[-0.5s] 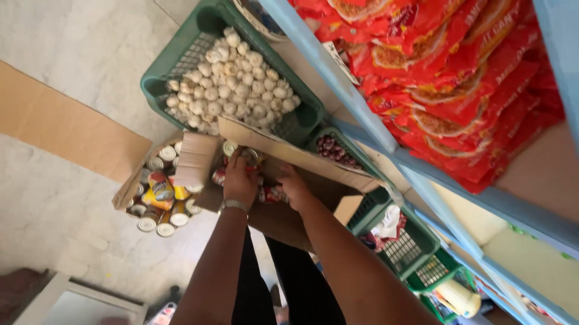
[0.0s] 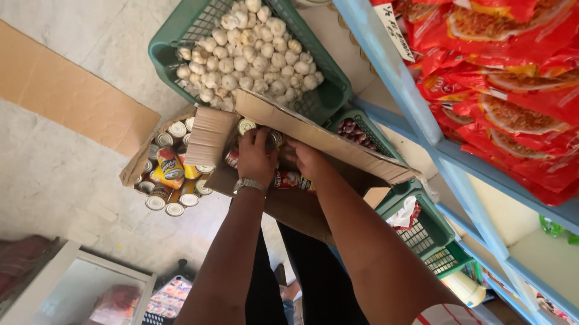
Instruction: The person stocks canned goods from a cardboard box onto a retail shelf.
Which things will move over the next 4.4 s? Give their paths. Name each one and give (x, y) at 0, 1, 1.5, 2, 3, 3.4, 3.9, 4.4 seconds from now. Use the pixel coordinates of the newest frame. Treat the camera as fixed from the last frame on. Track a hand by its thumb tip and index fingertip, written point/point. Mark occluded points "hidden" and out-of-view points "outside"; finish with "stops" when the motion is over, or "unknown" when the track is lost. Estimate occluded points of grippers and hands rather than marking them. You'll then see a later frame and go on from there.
yellow Argentina can: (274, 142) outside outside hidden hidden hidden hidden hidden
left hand: (275, 154)/(269, 130) outside outside unknown
right hand: (289, 139)/(286, 136) outside unknown

